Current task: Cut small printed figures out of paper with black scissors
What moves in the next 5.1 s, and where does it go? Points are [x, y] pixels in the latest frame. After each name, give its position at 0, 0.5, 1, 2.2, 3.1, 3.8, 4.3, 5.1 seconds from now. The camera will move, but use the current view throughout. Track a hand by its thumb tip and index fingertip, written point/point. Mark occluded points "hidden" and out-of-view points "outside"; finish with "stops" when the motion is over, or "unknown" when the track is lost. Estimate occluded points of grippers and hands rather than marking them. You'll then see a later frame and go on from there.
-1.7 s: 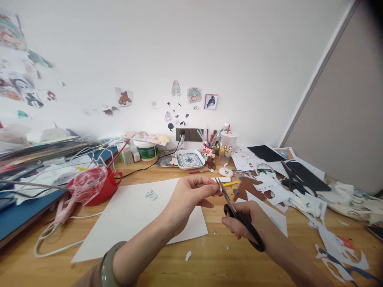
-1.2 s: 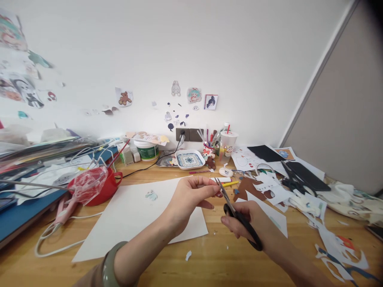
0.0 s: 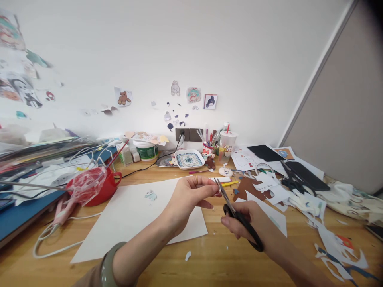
black-handled scissors: [235, 213] [235, 213] [235, 213] [235, 213] [235, 213] [235, 213] [238, 207] [245, 199]
tiny paper cutout: [218, 191] [218, 191] [219, 190] [219, 191] [219, 190] [217, 189] [217, 189] [223, 204]
left hand: [220, 186]/[219, 191] [219, 186]/[218, 190] [219, 185]/[220, 190] [220, 187]/[218, 191] [220, 187]/[218, 189] [218, 186]/[216, 187] [219, 186]/[215, 187] [224, 203]/[223, 204]
right hand: [221, 217]/[239, 230] [221, 218]/[241, 230] [221, 218]/[240, 229] [220, 217]/[239, 230] [221, 217]/[241, 228] [221, 217]/[241, 231] [223, 210]/[234, 224] [227, 200]/[228, 201]

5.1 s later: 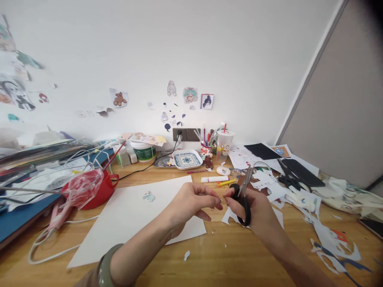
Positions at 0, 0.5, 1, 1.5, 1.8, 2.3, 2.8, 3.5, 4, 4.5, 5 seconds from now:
black-handled scissors: [242, 197] [239, 199] [238, 200] [239, 200] [241, 198] [242, 199] [240, 199] [230, 211] stops
tiny paper cutout: [220, 203] [222, 204] [223, 206] [223, 206] [225, 203] [225, 203] [223, 203] [216, 192] stops
left hand: [220, 201]/[220, 203] [221, 204]/[222, 204] [224, 208]/[225, 204] [220, 188]/[223, 203] [225, 203]/[226, 212] [222, 203]/[225, 205] [226, 204]/[223, 202] [216, 191]/[216, 193] stops
right hand: [224, 199]/[225, 200] [222, 207]/[225, 209] [225, 210]/[227, 209] [226, 207]/[228, 208] [226, 203]/[229, 207] [226, 203]/[229, 205] [223, 204]/[226, 207] [217, 219]/[226, 226] stops

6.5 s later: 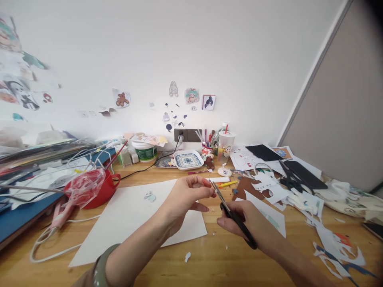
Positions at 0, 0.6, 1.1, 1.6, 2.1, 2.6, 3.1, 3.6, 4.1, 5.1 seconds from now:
left hand: [216, 191]/[211, 187] [217, 191]/[215, 191] [218, 194]/[215, 193] [218, 193]/[216, 193] [217, 190]/[216, 193] [217, 190]/[216, 192] [217, 191]/[216, 193] [218, 192]/[217, 193] [217, 191]/[217, 193] [216, 189]/[216, 190]

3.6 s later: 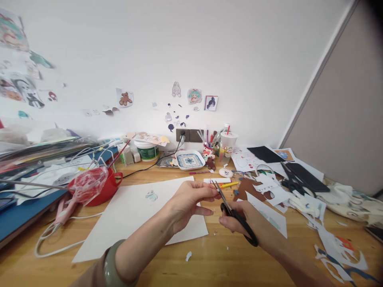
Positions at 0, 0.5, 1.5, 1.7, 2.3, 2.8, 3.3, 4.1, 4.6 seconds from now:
black-handled scissors: [232, 212] [231, 213] [232, 212] [233, 212] [232, 212] [233, 211] [233, 209] [229, 203] [228, 203]
tiny paper cutout: [217, 191] [217, 191] [218, 191] [218, 192] [218, 191] [218, 191] [216, 189] [154, 199] [168, 196]
left hand: [221, 192]/[219, 193] [219, 192]/[219, 194] [219, 189]/[219, 191] [220, 191]/[220, 193] [220, 192]/[219, 193] [219, 191]/[218, 192] [217, 187]/[217, 189] [155, 198]/[156, 200] [168, 193]/[170, 196]
right hand: [219, 218]/[236, 223] [218, 219]/[237, 224] [219, 219]/[239, 225] [220, 218]/[237, 225] [220, 217]/[236, 227] [221, 218]/[236, 227] [220, 214]/[235, 226] [216, 209]/[231, 220] [215, 210]/[229, 221]

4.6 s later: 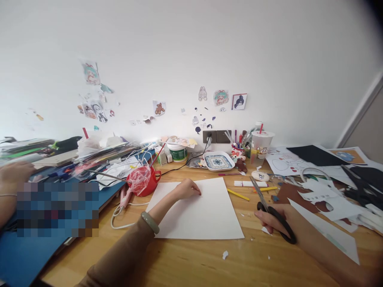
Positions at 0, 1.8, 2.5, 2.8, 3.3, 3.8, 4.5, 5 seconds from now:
black-handled scissors: [267, 209] [331, 217] [333, 225] [333, 225] [349, 216] [318, 188] [333, 186] [330, 187]
tiny paper cutout: [200, 195] [207, 190] [207, 190] [207, 190] [207, 190] hidden hidden hidden
paper sheet with teal and red printed figures: [328, 231] [313, 239] [307, 235] [313, 240] [315, 229] [282, 196] [290, 192] [291, 188]
small white paper scrap: hidden hidden hidden hidden hidden [235, 187] [229, 189] [225, 183]
left hand: [199, 193]/[201, 195] [195, 234]/[205, 229] [240, 233]/[244, 234] [279, 218]/[270, 208] [275, 208]/[274, 209] [242, 190]/[239, 191] [236, 192]/[233, 190] [225, 186]/[222, 185]
right hand: [252, 214]/[271, 228] [320, 214]/[328, 215] [324, 233]/[329, 225] [325, 235]/[326, 222] [340, 223]/[335, 211] [311, 193]/[307, 181] [315, 188]/[317, 181] [310, 186]/[313, 181]

